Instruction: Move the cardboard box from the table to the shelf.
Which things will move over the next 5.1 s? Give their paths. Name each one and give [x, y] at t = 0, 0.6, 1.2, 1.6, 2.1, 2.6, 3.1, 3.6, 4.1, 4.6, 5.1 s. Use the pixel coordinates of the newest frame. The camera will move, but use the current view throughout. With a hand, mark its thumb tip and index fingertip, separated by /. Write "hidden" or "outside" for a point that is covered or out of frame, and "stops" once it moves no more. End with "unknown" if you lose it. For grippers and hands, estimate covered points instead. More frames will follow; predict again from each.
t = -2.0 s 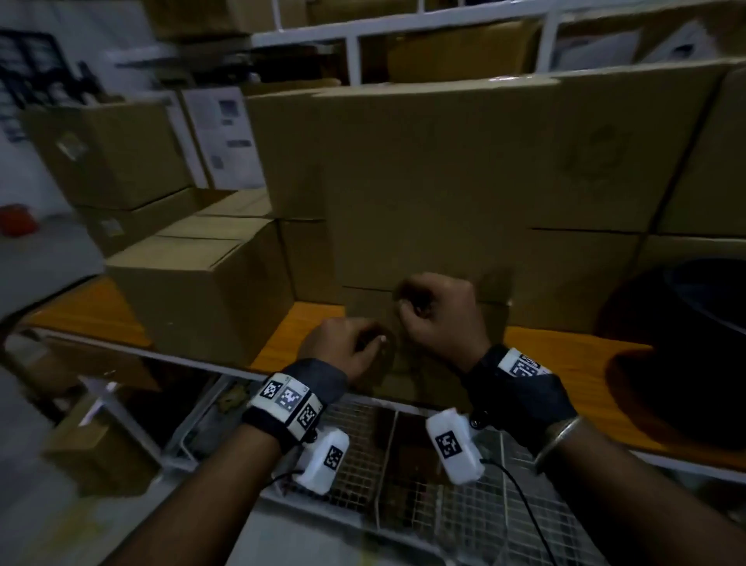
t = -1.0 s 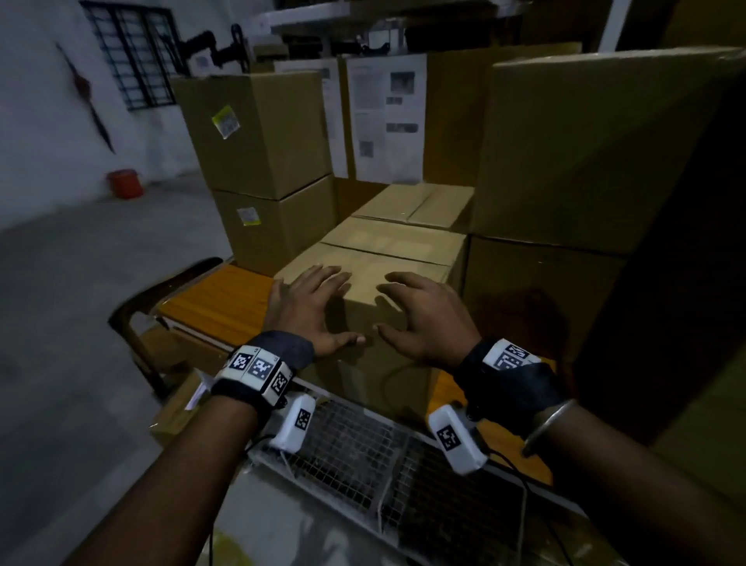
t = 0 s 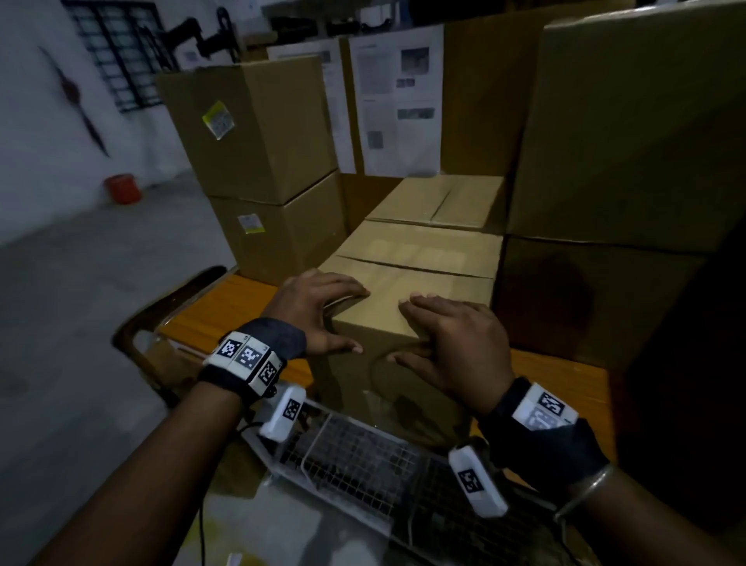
plain taped cardboard box: [402, 327] [404, 327] [406, 334] [407, 336] [406, 339] [386, 345] [368, 344] [392, 342] [374, 333] [345, 212] [387, 155]
left hand: [364, 352]/[369, 291] [346, 348]/[373, 279] [348, 342]/[366, 287] [310, 293]/[343, 281] [321, 307]/[350, 270] [319, 309]/[346, 284] [298, 327]/[317, 294] [305, 330]/[312, 283] [283, 311]/[279, 242] [214, 176]/[175, 67] [281, 130]/[237, 29]
right hand: [392, 361]/[404, 307] [368, 351]/[394, 299] [407, 359]/[400, 295] [424, 357]/[407, 304] [389, 324]/[397, 310] [280, 352]/[368, 303] [329, 388]/[363, 312] [411, 377]/[404, 329] [370, 343]/[419, 290] [317, 136]/[383, 63] [399, 70]/[446, 4]

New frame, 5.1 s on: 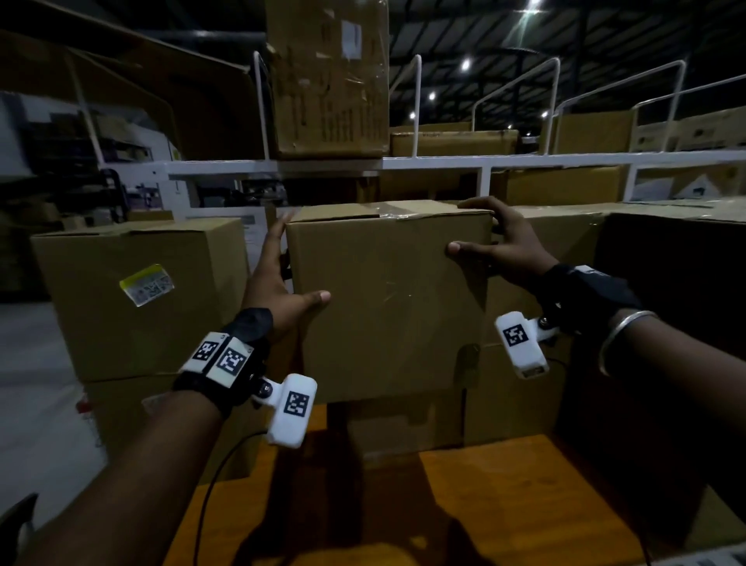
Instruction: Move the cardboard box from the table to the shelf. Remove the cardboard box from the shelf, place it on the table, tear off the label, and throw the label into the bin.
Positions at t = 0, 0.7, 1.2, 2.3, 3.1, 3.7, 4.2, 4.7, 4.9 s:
plain taped cardboard box: [390, 301] [406, 289] [404, 284] stops
brown cardboard box: [146, 298] [146, 298] [146, 298] [146, 298] [146, 298] [149, 296] [144, 306] [173, 333] [220, 362]
yellow and white barcode label: [147, 285] [147, 285] [147, 285] [147, 285] [147, 285] [147, 285] [141, 288] [177, 306] [235, 336]
left hand: [329, 292]/[286, 211] [357, 306]/[329, 279] [348, 342]/[339, 356] [358, 327]/[337, 319] [179, 285]/[174, 274] [102, 278]/[39, 254] [84, 281]/[24, 261] [93, 303]/outside [144, 342]/[3, 235]
right hand: [453, 246]/[459, 209] [456, 252]/[468, 215] [454, 261]/[466, 216] [454, 271]/[462, 210] [271, 276]/[275, 259] [183, 257]/[208, 213] [177, 269]/[200, 225] [242, 275]/[263, 221] [298, 298]/[318, 230]

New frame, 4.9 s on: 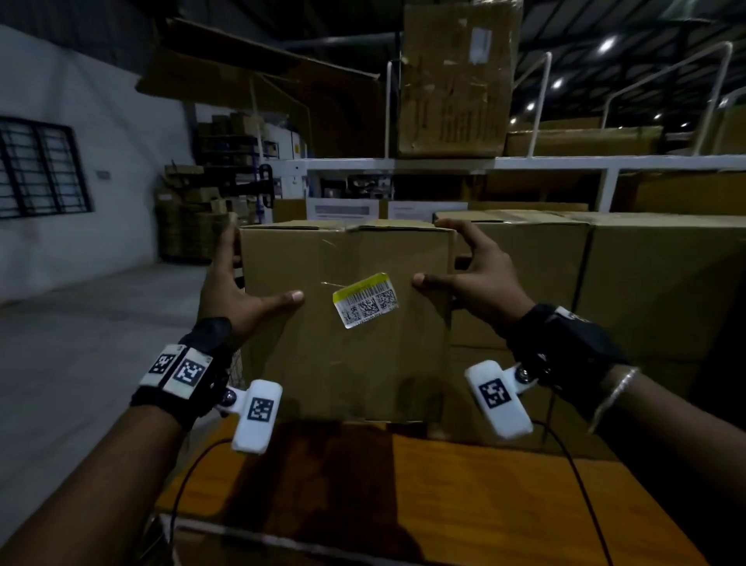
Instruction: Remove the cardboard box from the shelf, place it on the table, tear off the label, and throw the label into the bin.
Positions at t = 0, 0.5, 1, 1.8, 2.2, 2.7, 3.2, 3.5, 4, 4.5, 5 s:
brown cardboard box: [347, 321] [436, 435] [480, 470] [478, 449] [476, 446] [473, 441] stops
yellow and white barcode label: [365, 301] [470, 422] [510, 496] [508, 495] [509, 493] [512, 492] [512, 492] [512, 492] [507, 493] stops
left hand: [304, 295]/[235, 212] [393, 416]/[343, 329] [437, 481]/[399, 410] [500, 478]/[495, 408] [485, 493]/[519, 419] [509, 492]/[517, 417] [497, 492]/[513, 417] [483, 494]/[512, 419] stops
right hand: [416, 279]/[437, 224] [538, 402]/[545, 328] [563, 484]/[576, 421] [530, 481]/[543, 410] [530, 480]/[543, 418] [545, 502]/[546, 419] [533, 492]/[544, 420] [542, 479]/[563, 453] [535, 492]/[536, 481] stops

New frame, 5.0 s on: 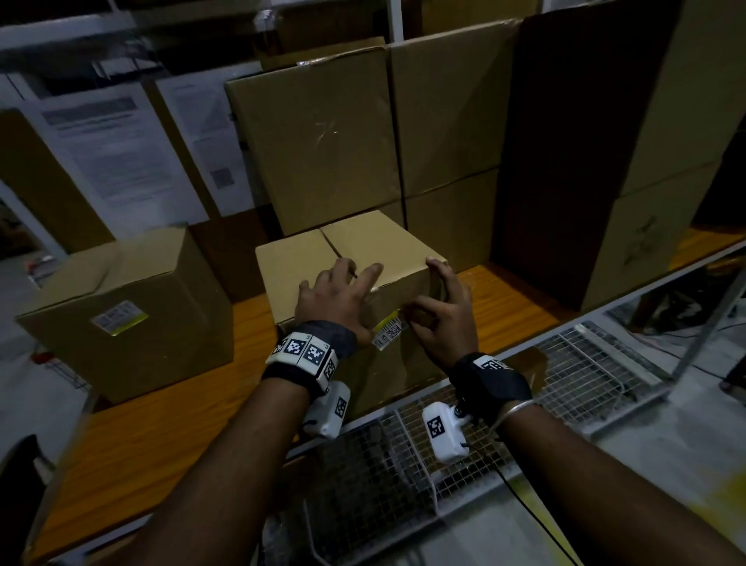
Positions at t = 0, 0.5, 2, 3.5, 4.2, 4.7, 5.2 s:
yellow and white barcode label: [388, 330] [389, 329] [391, 329] [392, 346] [419, 350] [463, 356] [574, 324]
left hand: [373, 339]/[374, 267] [372, 339]/[374, 266] [366, 342]/[374, 267] [383, 324]/[373, 262] [401, 331]/[397, 312] [447, 348]/[443, 333] [556, 319]/[570, 309]
right hand: [406, 321]/[404, 311] [418, 314]/[423, 303] [405, 327]/[409, 323] [406, 328]/[409, 323] [423, 328]/[420, 319] [468, 334]/[472, 321] [585, 319]/[604, 314]

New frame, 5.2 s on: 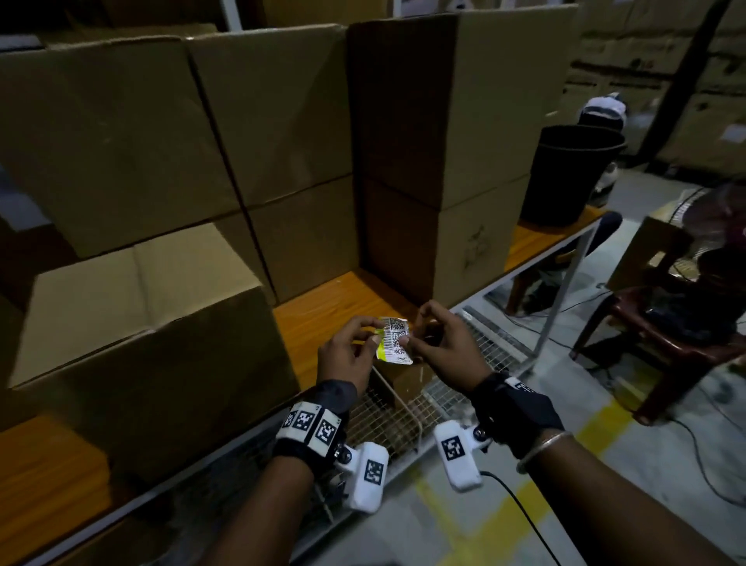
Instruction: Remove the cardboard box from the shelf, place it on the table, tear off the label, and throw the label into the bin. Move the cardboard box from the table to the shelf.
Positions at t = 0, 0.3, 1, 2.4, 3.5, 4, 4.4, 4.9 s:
brown cardboard box: [157, 350] [157, 350] [157, 350] [157, 350] [157, 350] [157, 350] [157, 350] [189, 342]
yellow and white barcode label: [394, 341] [480, 311] [546, 267] [582, 133] hidden hidden hidden hidden
left hand: [381, 336]/[389, 327] [484, 323]/[477, 305] [544, 275]/[541, 265] [584, 143]/[573, 133] [547, 190]/[543, 187] [456, 241]/[457, 240] [326, 310]/[306, 300] [188, 372]/[125, 335]
right hand: [404, 335]/[419, 329] [491, 309]/[490, 306] [553, 268]/[552, 255] [591, 128]/[588, 128] [558, 157]/[558, 165] [485, 206]/[490, 211] [363, 265]/[349, 259] [231, 323]/[199, 289]

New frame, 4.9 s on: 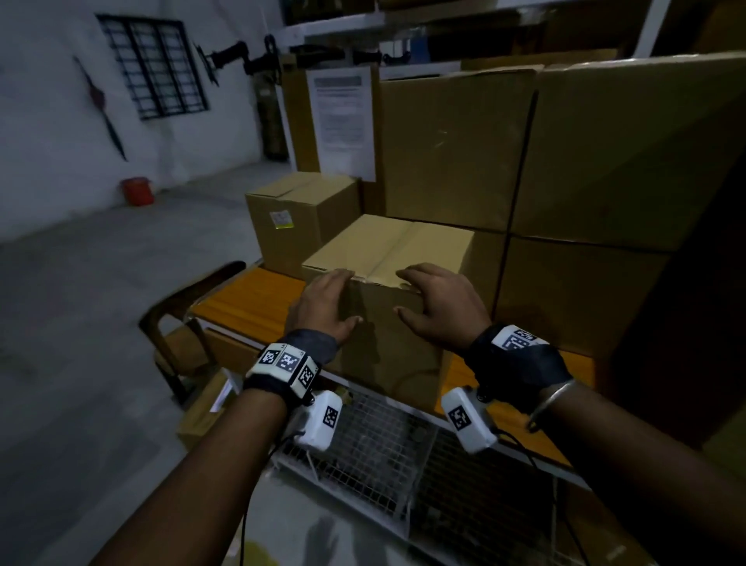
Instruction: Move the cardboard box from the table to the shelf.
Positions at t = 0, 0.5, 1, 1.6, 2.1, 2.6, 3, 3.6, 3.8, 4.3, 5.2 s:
brown cardboard box: [390, 303] [390, 286] [380, 287] [362, 291] [364, 295] [372, 306] [366, 308] [336, 307] [323, 304] [323, 303] [417, 345]
left hand: [358, 319]/[348, 272] [359, 313]/[353, 260] [347, 300]/[353, 263] [345, 293]/[354, 261] [339, 288]/[350, 261] [323, 278]/[348, 256] [324, 286]/[346, 259] [295, 284]/[308, 263] [285, 270]/[301, 253] [285, 267]/[284, 248] [365, 314]/[365, 288]
right hand: [393, 308]/[398, 272] [371, 302]/[380, 275] [373, 302]/[381, 272] [361, 292]/[382, 268] [368, 312]/[382, 270] [413, 320]/[404, 280] [361, 304]/[381, 278] [364, 294]/[386, 292] [343, 306]/[359, 292] [387, 267]/[402, 255] [482, 319]/[509, 303]

